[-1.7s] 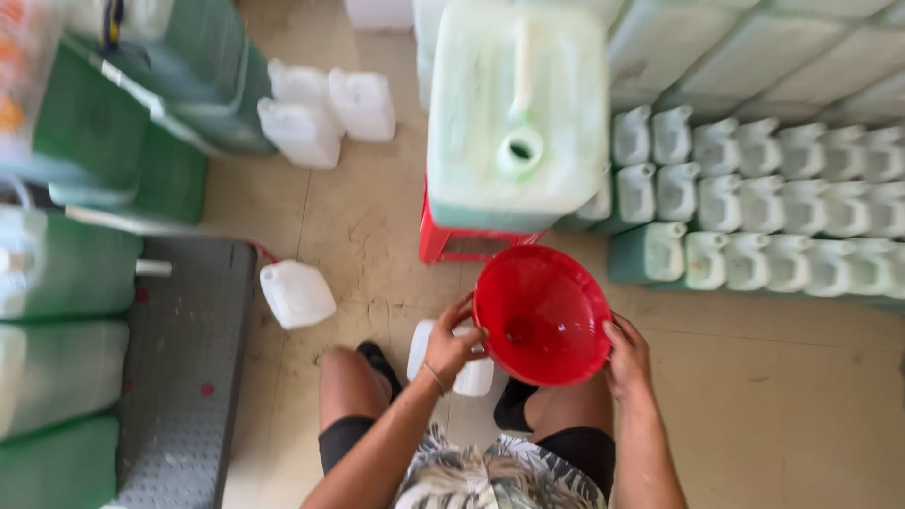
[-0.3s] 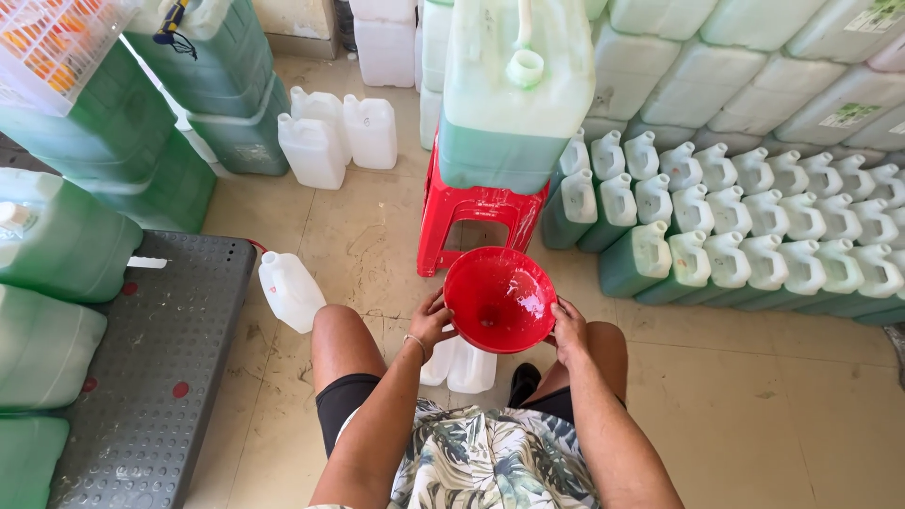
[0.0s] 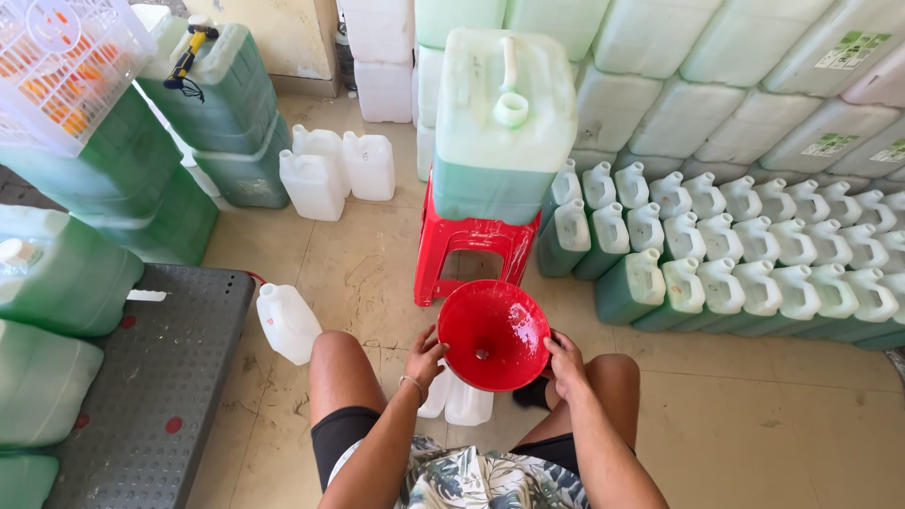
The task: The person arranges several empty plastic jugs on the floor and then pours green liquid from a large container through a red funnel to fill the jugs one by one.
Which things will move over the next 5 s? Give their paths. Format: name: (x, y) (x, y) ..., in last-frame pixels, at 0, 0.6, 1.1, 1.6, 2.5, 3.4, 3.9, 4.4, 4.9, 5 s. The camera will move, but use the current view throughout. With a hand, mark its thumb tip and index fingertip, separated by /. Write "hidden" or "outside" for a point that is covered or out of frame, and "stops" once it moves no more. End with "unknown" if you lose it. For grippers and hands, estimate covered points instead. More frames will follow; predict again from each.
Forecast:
large jerrycan of green liquid: (502, 124) (502, 124) (505, 116) (511, 101) (525, 110) (523, 180) (521, 174) stops
left hand: (444, 346)/(433, 326) (444, 194)/(449, 203) (432, 158)/(455, 174) (449, 153)/(469, 162) (446, 208)/(454, 216) (446, 338)/(443, 322) stops
right hand: (546, 335)/(546, 327) (549, 76)/(548, 71) (511, 66)/(506, 68) (513, 51)/(508, 52) (525, 96)/(530, 75) (527, 226)/(524, 221) (519, 258)/(518, 254) (520, 258)/(518, 259) (522, 241)/(516, 250) (519, 238)/(513, 249)

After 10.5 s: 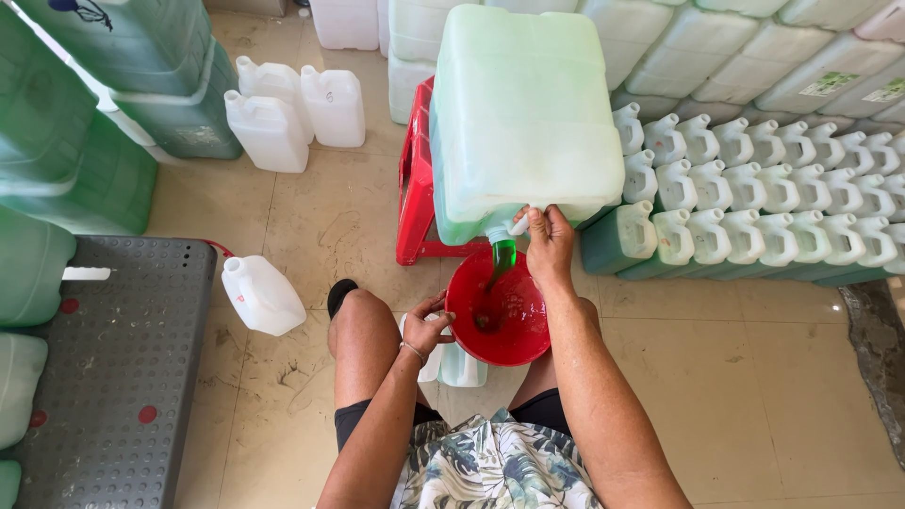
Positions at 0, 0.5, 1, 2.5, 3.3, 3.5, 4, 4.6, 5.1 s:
large jerrycan of green liquid: (525, 122) (525, 120) (526, 116) (528, 121) (532, 101) (532, 89) (535, 43) (522, 55) (524, 94)
left hand: (452, 314)/(446, 291) (452, 313)/(446, 290) (452, 312)/(445, 289) (455, 313)/(448, 290) (455, 303)/(446, 283) (455, 304)/(446, 286) (455, 302)/(448, 283) (449, 310)/(442, 292) (435, 306)/(433, 290)
right hand: (532, 208)/(523, 218) (534, 207)/(524, 216) (539, 197)/(530, 207) (554, 156)/(544, 172) (565, 35)/(556, 69) (564, 18)/(556, 49) (552, 25)/(551, 22) (537, 2)/outside (553, 279)/(552, 279)

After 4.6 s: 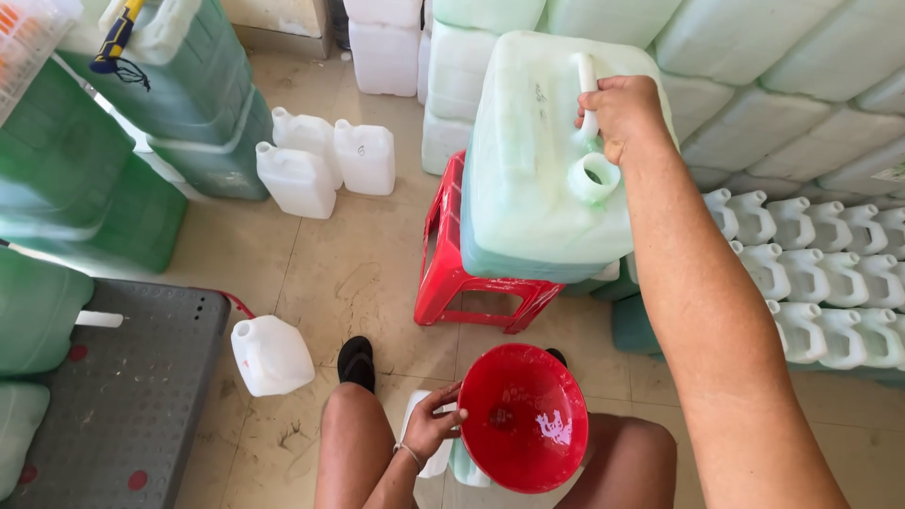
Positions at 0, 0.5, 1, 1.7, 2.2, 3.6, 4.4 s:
red funnel: (523, 417) (519, 405) (472, 389) (440, 387) (440, 381) (446, 372) (516, 391)
large jerrycan of green liquid: (563, 153) (564, 207) stops
left hand: (464, 410)/(459, 383) (450, 404)/(449, 380) (401, 383)/(404, 368) (367, 388)/(373, 373) (368, 383)/(373, 369) (381, 376)/(383, 363) (451, 380)/(452, 365)
right hand: (582, 97)/(587, 88) (583, 378)/(582, 374) (537, 372)/(529, 368) (518, 385)/(508, 386) (475, 436)/(475, 441) (518, 353)/(506, 353) (585, 383)/(576, 379)

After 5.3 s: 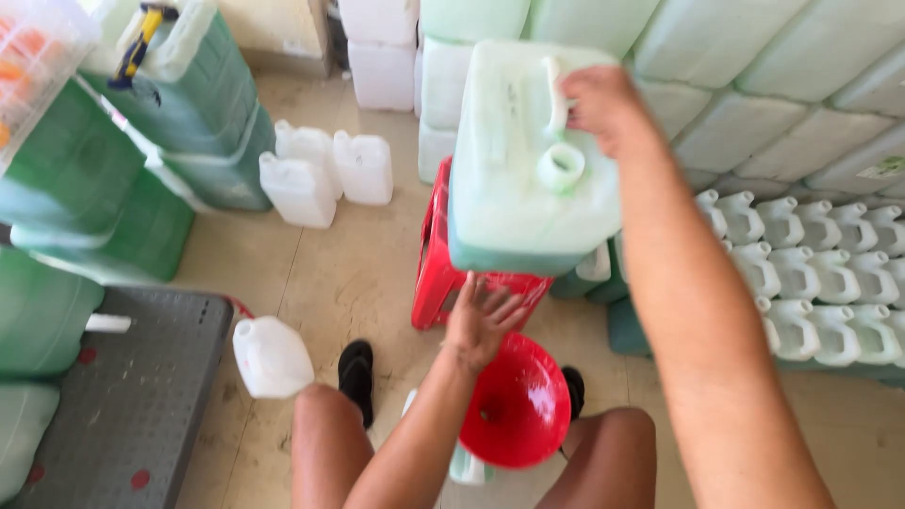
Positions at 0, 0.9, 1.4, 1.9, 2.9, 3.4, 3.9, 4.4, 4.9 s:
red funnel: (513, 403) (513, 403) (502, 396) (503, 396) (506, 380) (502, 384) (499, 397) (495, 391) (438, 380)
large jerrycan of green liquid: (537, 156) (562, 164) (542, 216) (535, 229) (541, 155) (521, 148) (541, 168) stops
left hand: (468, 276)/(482, 276) (475, 257)/(492, 253) (448, 396)/(444, 365) (450, 397)/(448, 367) (457, 359)/(456, 343) (446, 365)/(449, 347) (444, 378)/(443, 359) (433, 369)/(435, 361) (376, 357)/(381, 353)
right hand: (559, 82)/(554, 83) (568, 151)/(565, 151) (541, 275)/(541, 272) (552, 284)/(557, 286) (570, 129)/(568, 139) (550, 85)/(547, 88) (640, 175)/(649, 159) (560, 376)/(555, 372) (502, 355)/(494, 355)

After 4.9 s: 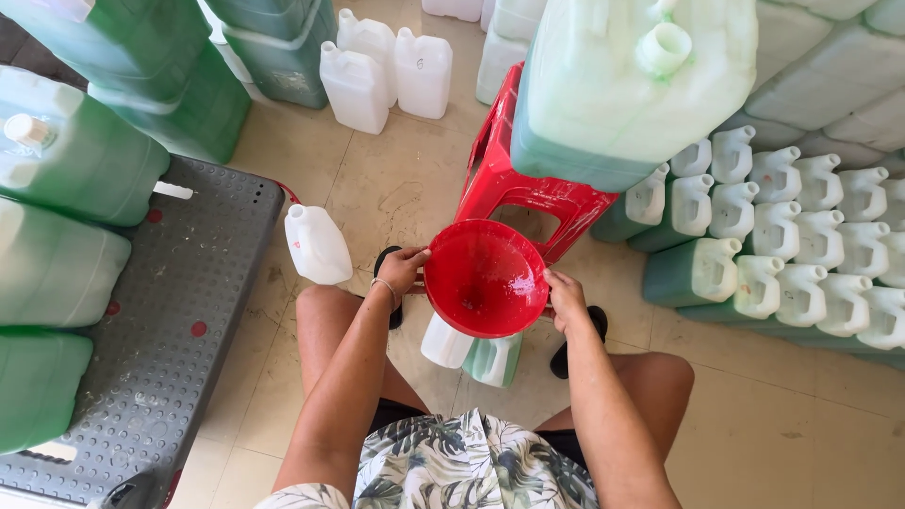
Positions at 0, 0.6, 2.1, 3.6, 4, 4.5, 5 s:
red funnel: (486, 279) (476, 295) (550, 297) stops
large jerrycan of green liquid: (631, 85) (631, 85) (631, 85) (631, 85) (616, 63) (633, 31) (644, 89)
left hand: (429, 251)/(432, 251) (412, 272)/(418, 263) (415, 279)/(419, 278) (464, 198)/(469, 192) (529, 148)/(559, 173) (524, 141)/(551, 147) (498, 232)/(483, 215)
right hand: (547, 271)/(538, 271) (553, 294)/(539, 291) (559, 286)/(549, 280) (757, 97)/(757, 85) outside outside (652, 90)/(649, 92)

